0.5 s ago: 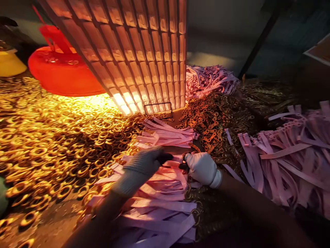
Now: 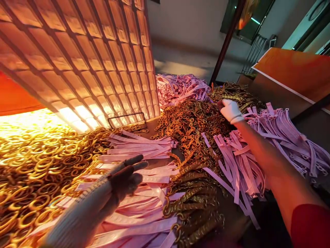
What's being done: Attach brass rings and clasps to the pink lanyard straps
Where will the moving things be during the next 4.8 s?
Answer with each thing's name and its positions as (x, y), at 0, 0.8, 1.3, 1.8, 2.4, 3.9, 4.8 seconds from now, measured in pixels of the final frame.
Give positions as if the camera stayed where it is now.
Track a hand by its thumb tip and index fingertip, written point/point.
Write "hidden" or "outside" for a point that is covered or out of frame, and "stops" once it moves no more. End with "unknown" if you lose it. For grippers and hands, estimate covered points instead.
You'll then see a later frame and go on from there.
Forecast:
dark brass clasp piece: hidden hidden hidden hidden hidden (169, 163) (173, 157)
left hand: (140, 167)/(141, 157) (136, 174)/(136, 158) (138, 171)/(135, 157) (143, 172)/(141, 160) (143, 174)/(136, 156) (163, 150)/(165, 148) (158, 156)/(159, 158)
right hand: (220, 107)/(218, 107) (220, 103)/(218, 102) (201, 102)/(198, 99) unknown

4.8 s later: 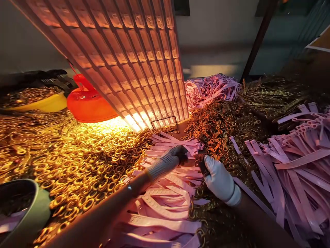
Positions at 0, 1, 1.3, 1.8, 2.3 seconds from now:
dark brass clasp piece: (199, 159) (188, 169) (186, 174) (188, 173) (184, 174)
right hand: (207, 174)/(196, 162) (199, 178)/(191, 174) (195, 181)/(189, 177) (201, 176)/(194, 173) (192, 178)/(190, 176)

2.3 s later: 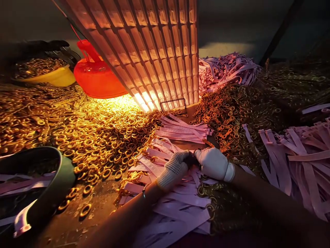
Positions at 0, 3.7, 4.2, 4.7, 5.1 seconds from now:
handful of brass rings: hidden hidden (103, 108) (187, 142) (193, 140)
left hand: (190, 163)/(193, 165) (129, 109)/(126, 108) (114, 98)/(109, 98) (195, 134)/(196, 130) (202, 140)/(201, 140)

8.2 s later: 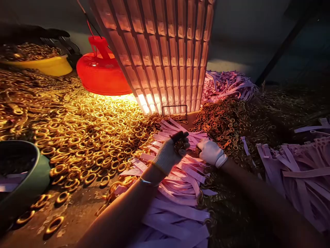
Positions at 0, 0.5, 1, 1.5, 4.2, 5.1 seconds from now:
handful of brass rings: (179, 145) (181, 146) (179, 145) (185, 154) (179, 172) hidden
dark brass clasp piece: (197, 149) (201, 141) (203, 137) (202, 152) hidden hidden
left hand: (181, 134)/(187, 134) (187, 139)/(189, 136) (185, 135)/(186, 133) (196, 148)/(195, 151) (189, 157)/(191, 160) (198, 166)/(191, 171)
right hand: (201, 150)/(200, 150) (200, 143)/(201, 141) (206, 144)/(202, 141) (208, 159)/(200, 155) (263, 108)/(260, 103) (204, 171)/(202, 171)

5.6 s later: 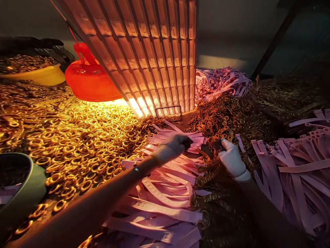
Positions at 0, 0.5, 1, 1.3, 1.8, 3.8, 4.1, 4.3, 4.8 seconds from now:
handful of brass rings: hidden hidden hidden hidden hidden (174, 169) (169, 173) (170, 177) (171, 182)
dark brass clasp piece: hidden (205, 150) (185, 159) (185, 160) (189, 158) hidden hidden hidden hidden
left hand: (193, 146)/(192, 148) (195, 144)/(193, 146) (183, 156)/(179, 162) (185, 162)/(180, 170) (189, 165)/(186, 173) (180, 153)/(190, 153) (175, 158)/(184, 155) (180, 161)/(187, 160) (184, 166)/(183, 173)
right hand: (214, 148)/(209, 147) (210, 155)/(207, 154) (194, 164)/(190, 163) (195, 163)/(193, 165) (199, 165)/(195, 162) unknown

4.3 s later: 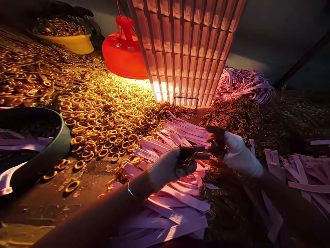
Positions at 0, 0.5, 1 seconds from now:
left hand: (197, 151)/(203, 152) (202, 157)/(198, 163) (205, 159)/(200, 163)
right hand: (214, 145)/(209, 126) (206, 157)/(199, 145) (212, 167)/(207, 164)

